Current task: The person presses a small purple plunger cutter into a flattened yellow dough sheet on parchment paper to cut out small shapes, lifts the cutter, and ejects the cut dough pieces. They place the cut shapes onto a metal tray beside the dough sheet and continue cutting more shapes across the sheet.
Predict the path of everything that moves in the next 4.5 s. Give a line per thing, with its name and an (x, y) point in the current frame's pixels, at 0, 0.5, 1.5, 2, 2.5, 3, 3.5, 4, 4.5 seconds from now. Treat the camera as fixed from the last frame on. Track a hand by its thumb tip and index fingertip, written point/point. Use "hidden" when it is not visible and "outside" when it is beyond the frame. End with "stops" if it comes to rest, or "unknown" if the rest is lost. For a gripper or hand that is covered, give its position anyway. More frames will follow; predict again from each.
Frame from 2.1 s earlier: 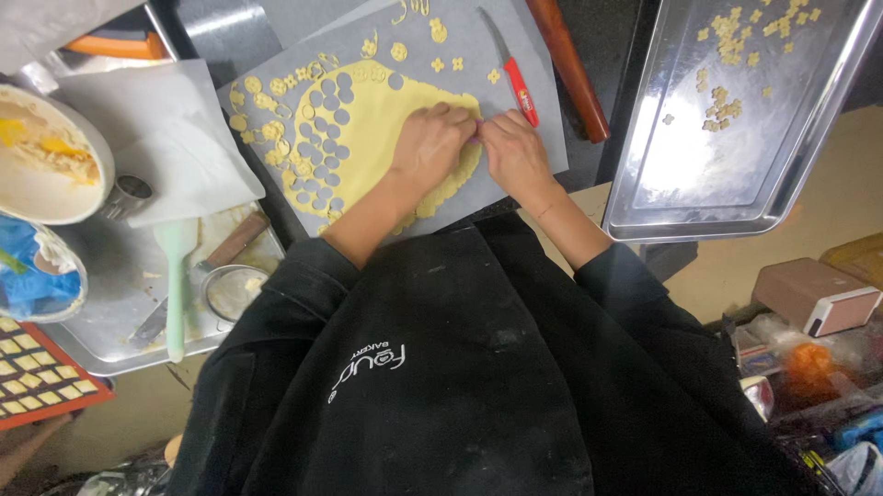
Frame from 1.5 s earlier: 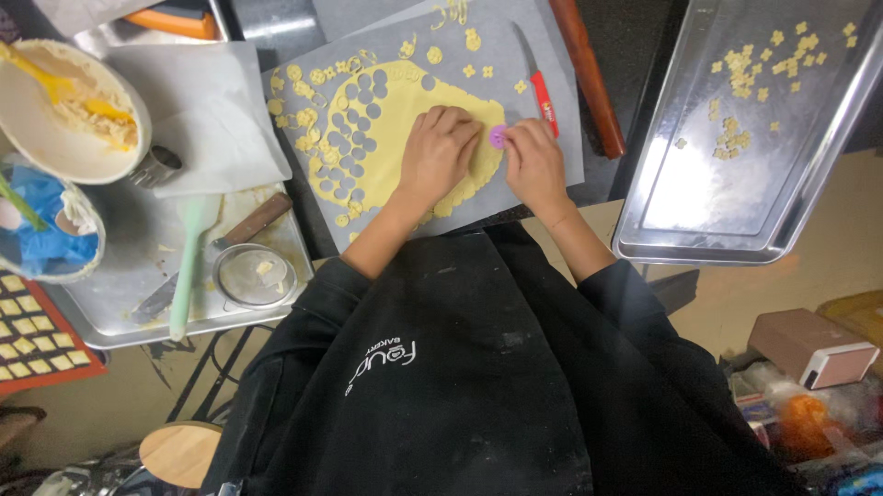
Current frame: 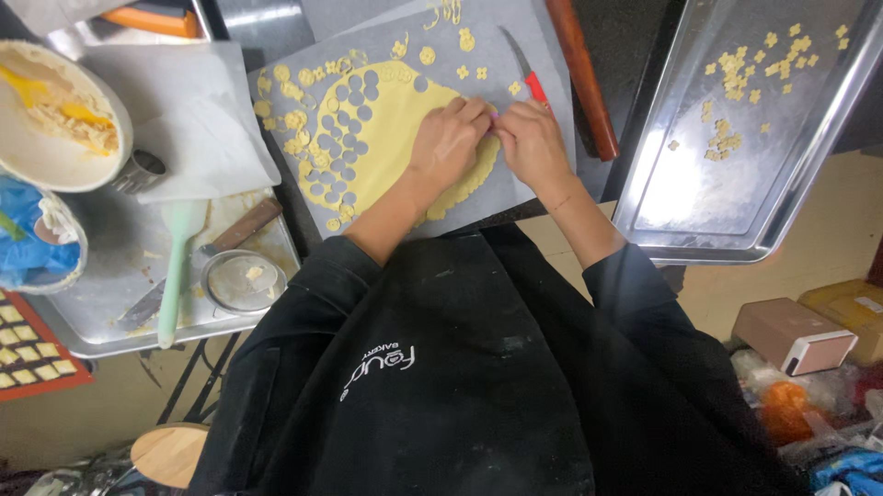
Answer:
small purple plunger cutter: (493, 120) (486, 130) (474, 149) (519, 147) (489, 142) (464, 128) (462, 124) (475, 115) hidden
left hand: (483, 130)/(487, 123) (482, 132)/(488, 128) (431, 177)/(440, 151) (453, 181)/(457, 163) (428, 194)/(432, 165) (417, 191)/(417, 161) (440, 132)/(451, 111) (466, 118)/(466, 121) (468, 109)/(468, 110)
right hand: (498, 130)/(498, 127) (502, 123)/(501, 122) (485, 145)/(481, 145) (523, 146)/(522, 143) (491, 144)/(495, 141) (465, 129)/(469, 128) (467, 127)/(468, 126) (476, 121)/(481, 120) (483, 109)/(484, 110)

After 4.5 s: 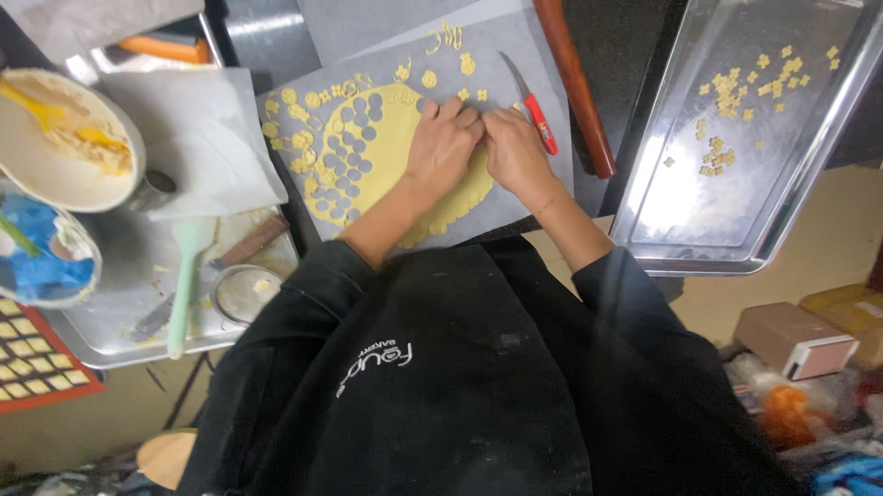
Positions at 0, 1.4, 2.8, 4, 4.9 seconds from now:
small purple plunger cutter: hidden (496, 148) hidden (435, 151) (404, 135)
left hand: (474, 137)/(474, 138) (400, 198)/(401, 173) (388, 193)/(387, 169) (388, 201)/(388, 174) (380, 188)/(378, 169)
right hand: (488, 137)/(489, 137) (495, 148)/(497, 151) (449, 150)/(435, 142) (439, 151)/(444, 151) (409, 139)/(414, 137)

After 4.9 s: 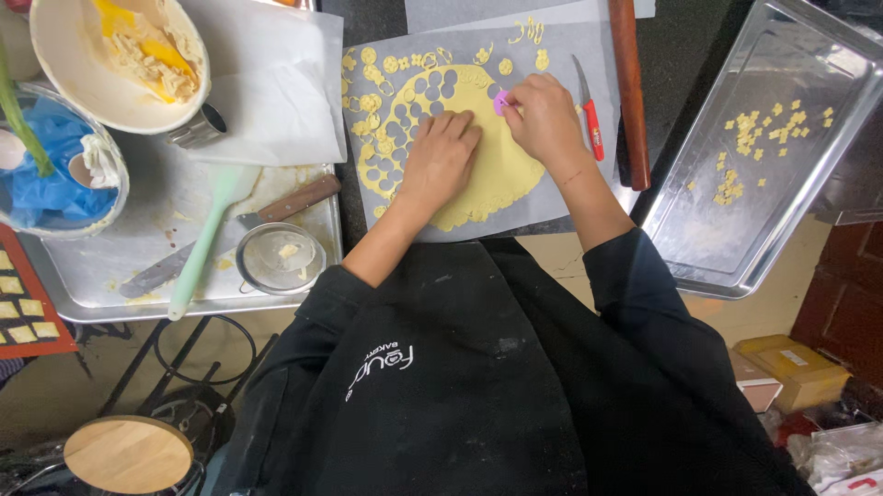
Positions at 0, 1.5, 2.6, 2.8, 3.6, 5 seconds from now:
small purple plunger cutter: (502, 102) (516, 96) (541, 105) (568, 114) (522, 123) (543, 156)
left hand: (473, 149)/(475, 129) (497, 99)/(513, 84) (458, 174)/(479, 140) (460, 172)/(479, 140) (453, 194)/(457, 166) (438, 204)/(452, 177)
right hand: (506, 107)/(513, 105) (521, 102)/(521, 98) (543, 102)/(546, 107) (573, 110)/(574, 112) (523, 124)/(531, 121) (543, 156)/(551, 154)

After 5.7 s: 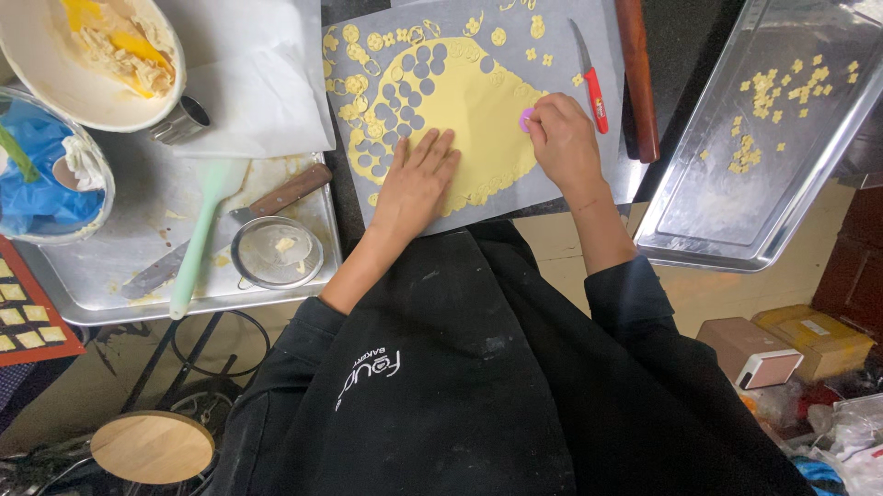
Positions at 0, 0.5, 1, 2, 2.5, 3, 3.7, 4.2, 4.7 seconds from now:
small purple plunger cutter: (528, 121) (531, 116) (529, 116) (528, 121) (527, 123) (561, 142) (528, 141) (523, 138) (517, 138)
right hand: (528, 122)/(536, 120) (531, 118)/(534, 116) (529, 116)/(536, 116) (535, 123)/(527, 116) (539, 126)/(533, 122) (563, 138)/(567, 138) (530, 144)/(533, 142) (536, 146)/(530, 142) (531, 144)/(523, 138)

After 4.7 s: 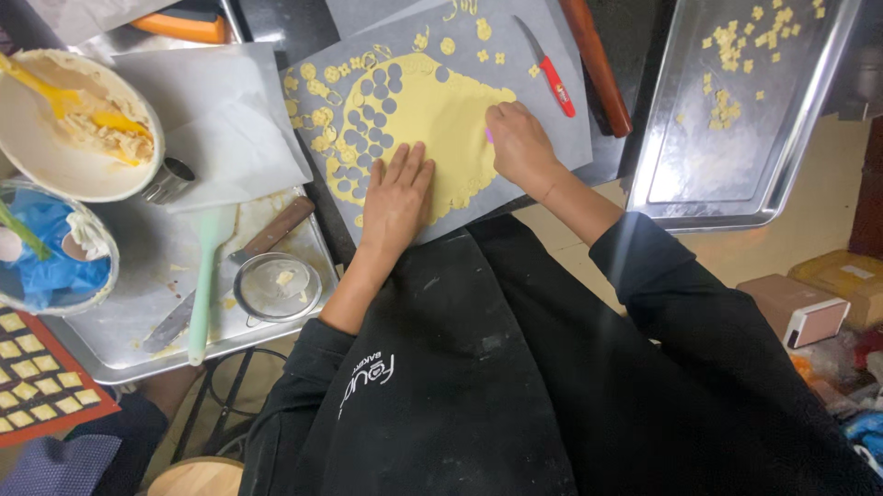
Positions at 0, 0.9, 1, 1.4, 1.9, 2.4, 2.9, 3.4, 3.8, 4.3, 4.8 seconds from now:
small purple plunger cutter: (490, 134) (545, 138) (543, 136) (494, 111) (480, 104) (481, 102) (486, 98) hidden hidden hidden (487, 107)
left hand: (424, 188)/(427, 161) (430, 194)/(433, 165) (430, 194)/(434, 165) (428, 189)/(431, 161) (425, 185)/(425, 157) (425, 182)/(425, 156) (437, 162)/(436, 143) (487, 98)/(486, 99) (492, 88)/(491, 91) (488, 111)/(492, 98) (473, 165)/(474, 128)
right hand: (504, 138)/(496, 133) (549, 133)/(548, 133) (545, 132)/(544, 131) (494, 114)/(501, 112) (481, 106)/(488, 107) (483, 103)/(489, 104) (486, 104)/(490, 95) (501, 99)/(499, 99) (504, 90)/(501, 91) (503, 100)/(502, 101) (501, 112)/(493, 104)

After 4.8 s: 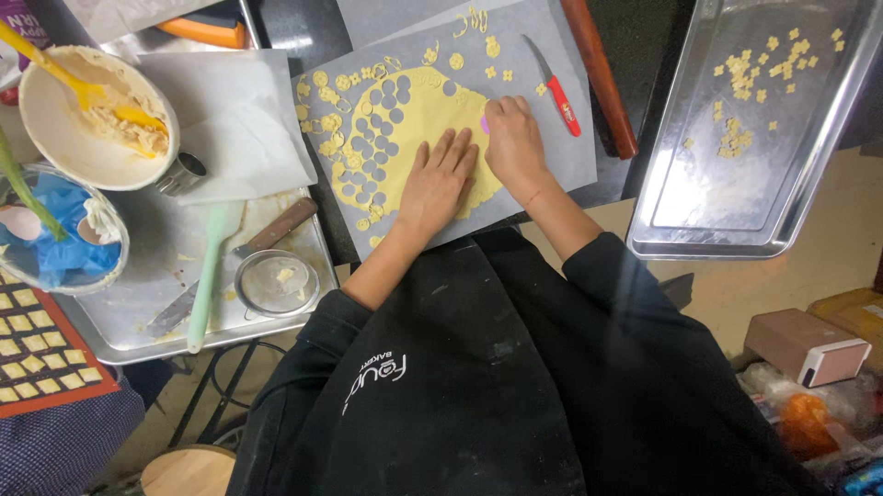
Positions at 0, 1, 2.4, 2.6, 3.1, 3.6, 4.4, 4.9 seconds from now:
small purple plunger cutter: (486, 124) (532, 169) hidden hidden (482, 166) (479, 170) (523, 177) (511, 190)
left hand: (470, 179)/(472, 143) (465, 192)/(470, 163) (455, 195)/(464, 168) (453, 196)/(463, 169) (447, 198)/(462, 169) (447, 200)/(461, 170) (453, 206)/(465, 176) (482, 212)/(485, 187)
right hand: (500, 129)/(491, 121) (529, 161)/(532, 165) (488, 173)/(484, 164) (489, 174)/(482, 162) (482, 169)/(487, 168) (482, 166)/(485, 171) (529, 165)/(527, 170) (516, 187)/(510, 187)

